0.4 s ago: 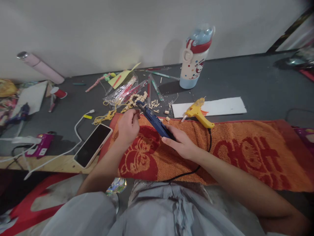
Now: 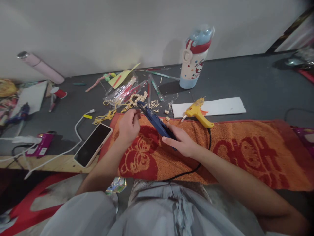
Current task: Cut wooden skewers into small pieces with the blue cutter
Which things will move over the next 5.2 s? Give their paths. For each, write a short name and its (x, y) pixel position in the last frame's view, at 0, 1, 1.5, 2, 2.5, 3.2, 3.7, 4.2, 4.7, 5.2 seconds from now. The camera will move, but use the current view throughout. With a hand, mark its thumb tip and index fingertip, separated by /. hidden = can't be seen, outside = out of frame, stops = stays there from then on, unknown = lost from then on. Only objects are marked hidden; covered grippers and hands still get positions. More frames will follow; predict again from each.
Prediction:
blue cutter: (156, 123) (157, 122) (157, 122) (157, 122) (157, 122) (157, 122) (157, 122) (156, 121) (161, 115) (154, 117)
left hand: (136, 115)/(139, 116) (139, 116)/(143, 116) (138, 118)/(142, 117) (139, 117)/(143, 114) (139, 117)/(143, 114) (139, 116)/(143, 116) (140, 115)/(145, 116) (139, 115)/(143, 116) (160, 125)/(159, 118) (163, 128)/(163, 120)
right hand: (161, 138)/(160, 128) (163, 136)/(161, 127) (163, 137)/(161, 126) (163, 136)/(160, 126) (163, 137)/(161, 126) (163, 137)/(161, 129) (163, 137)/(161, 127) (162, 135)/(160, 127) (164, 129)/(160, 121) (159, 135)/(156, 121)

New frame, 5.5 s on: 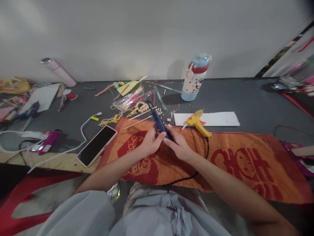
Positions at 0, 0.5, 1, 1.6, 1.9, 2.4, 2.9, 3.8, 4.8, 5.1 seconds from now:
blue cutter: (159, 122) (161, 121) (161, 123) (161, 126) (160, 128) (159, 129) (161, 126) (163, 128) (162, 128) (161, 126)
left hand: (166, 132)/(166, 125) (166, 130)/(166, 123) (146, 119)/(146, 115) (146, 119)/(148, 121) (148, 121)/(148, 117) (147, 121)/(148, 118) (147, 119)/(147, 126) stops
right hand: (163, 138)/(160, 127) (164, 136)/(162, 125) (165, 139)/(166, 126) (165, 143)/(164, 129) (165, 146)/(165, 129) (165, 147)/(164, 129) (166, 144)/(167, 127) stops

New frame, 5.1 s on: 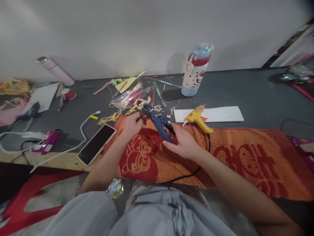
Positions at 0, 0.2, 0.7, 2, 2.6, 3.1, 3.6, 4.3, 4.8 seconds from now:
blue cutter: (159, 123) (162, 126) (160, 127) (161, 127) (160, 129) (161, 129) (162, 129) (160, 125) (159, 125)
left hand: (145, 116)/(146, 122) (146, 116)/(147, 122) (147, 119)/(149, 117) (146, 118)/(146, 120) (146, 119)/(149, 113) (145, 119)/(147, 114) (145, 119)/(148, 113) (145, 116)/(145, 120) (145, 116)/(144, 117)
right hand: (163, 142)/(165, 126) (165, 139)/(163, 132) (165, 143)/(163, 133) (167, 144)/(164, 125) (167, 144)/(161, 128) (167, 144)/(158, 130) (169, 144)/(164, 141) (164, 144)/(165, 125) (165, 142)/(163, 127)

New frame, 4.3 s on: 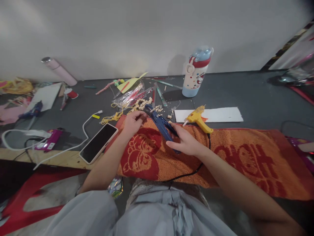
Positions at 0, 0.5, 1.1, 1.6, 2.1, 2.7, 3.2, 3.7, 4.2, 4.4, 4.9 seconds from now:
blue cutter: (161, 125) (161, 124) (161, 123) (161, 123) (161, 123) (162, 123) (159, 121) (158, 120) stops
left hand: (147, 115)/(146, 119) (147, 115)/(146, 117) (147, 114)/(146, 116) (148, 114)/(146, 119) (145, 115)/(146, 120) (144, 114)/(147, 118) (163, 125)/(165, 121) (164, 125)/(165, 123) (163, 124)/(165, 122) stops
right hand: (165, 142)/(166, 124) (166, 141)/(165, 127) (167, 138)/(164, 124) (167, 138)/(164, 123) (168, 138)/(164, 125) (167, 136)/(163, 126) (164, 136)/(159, 125) (163, 136)/(158, 126) (163, 136)/(158, 124) (163, 135)/(158, 123) (162, 138)/(158, 127)

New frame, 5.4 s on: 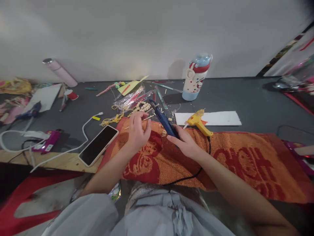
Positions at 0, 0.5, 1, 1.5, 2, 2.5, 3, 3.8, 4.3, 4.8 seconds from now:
blue cutter: (163, 120) (160, 127) (163, 131) (159, 127) stops
left hand: (150, 120)/(149, 116) (144, 123)/(147, 126) (143, 124)/(145, 126) (144, 122)/(146, 125) (142, 123)/(147, 124) (143, 121)/(147, 123) (144, 122)/(148, 125) (146, 120)/(149, 124) stops
right hand: (167, 136)/(166, 126) (163, 144)/(164, 131) (166, 145)/(162, 136) (164, 146)/(166, 131) (166, 142)/(166, 133) (167, 141)/(166, 133) (167, 141)/(166, 133) (167, 142)/(165, 128) stops

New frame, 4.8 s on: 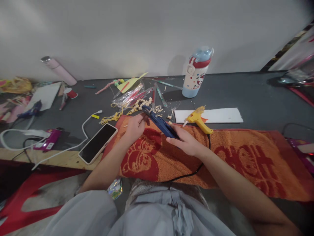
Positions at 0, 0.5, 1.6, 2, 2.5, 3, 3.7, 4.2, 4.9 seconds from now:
blue cutter: (160, 124) (160, 124) (160, 120) (157, 121) (157, 120) (163, 118) (245, 76) (250, 75) (246, 77)
left hand: (146, 117)/(148, 125) (145, 118)/(147, 125) (163, 125)/(161, 119) (163, 125)/(161, 121) (165, 123)/(162, 122) (158, 117)/(158, 117) (198, 114)/(195, 112) (199, 110)/(195, 111) (193, 105)/(189, 110)
right hand: (166, 139)/(164, 125) (166, 139)/(165, 125) (163, 135)/(161, 125) (162, 137)/(160, 125) (163, 134)/(160, 128) (166, 129)/(167, 131) (236, 96)/(224, 98) (241, 95)/(226, 100) (236, 97)/(226, 102)

